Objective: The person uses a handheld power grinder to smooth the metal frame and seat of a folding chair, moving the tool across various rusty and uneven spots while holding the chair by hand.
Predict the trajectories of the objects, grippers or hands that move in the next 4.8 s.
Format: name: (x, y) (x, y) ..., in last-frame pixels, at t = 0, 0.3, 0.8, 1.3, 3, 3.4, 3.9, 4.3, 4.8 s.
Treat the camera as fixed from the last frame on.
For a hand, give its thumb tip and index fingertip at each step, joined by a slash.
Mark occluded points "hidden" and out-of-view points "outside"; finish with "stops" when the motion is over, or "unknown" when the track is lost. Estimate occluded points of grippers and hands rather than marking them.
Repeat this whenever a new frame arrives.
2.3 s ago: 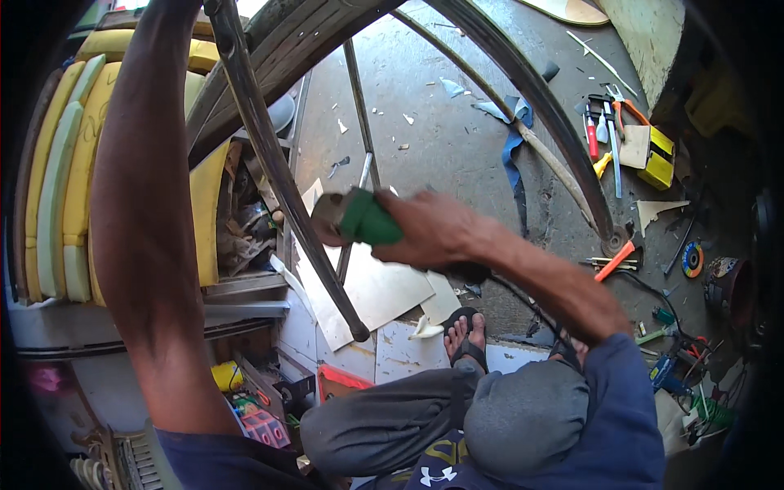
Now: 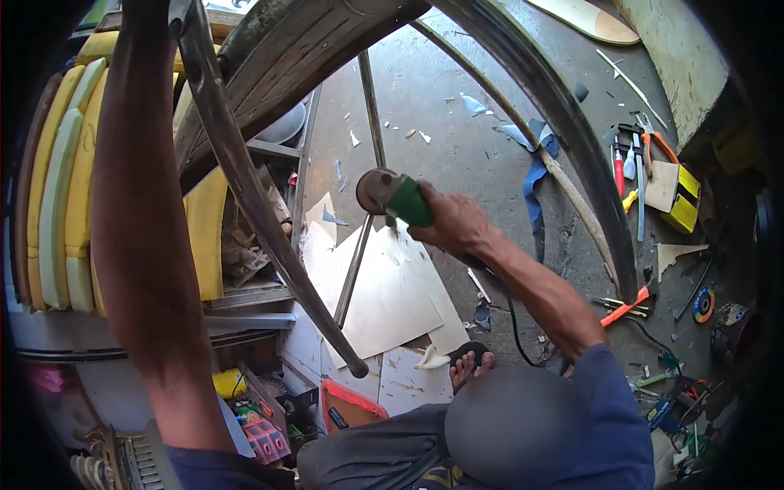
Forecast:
green angle grinder: (419, 208) (411, 241) (425, 210) (423, 239) (407, 281) (405, 273) (407, 232) (417, 214) (406, 179)
metal folding chair: (306, 55) (298, 58) (300, 61) (293, 68) (298, 51) (307, 45) (301, 51) (305, 55) (309, 53)
right hand: (416, 233)/(424, 193) (412, 272)/(413, 222) (409, 209)/(414, 201) (415, 256)/(412, 234) (417, 261)/(394, 279) (418, 253)/(387, 267) (416, 210)/(393, 224) (408, 194)/(406, 209) (379, 183)/(394, 187)

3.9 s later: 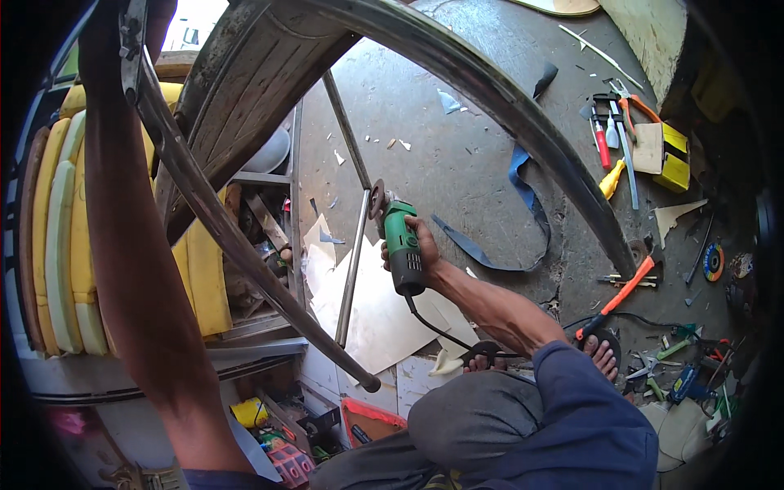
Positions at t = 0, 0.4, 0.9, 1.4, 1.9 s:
green angle grinder: (399, 239) (407, 220) (390, 187) (412, 241) (414, 228)
right hand: (406, 216)/(386, 233) (394, 201)/(396, 217) (364, 195)/(380, 196) (396, 242)/(407, 236) (401, 220)/(406, 221)

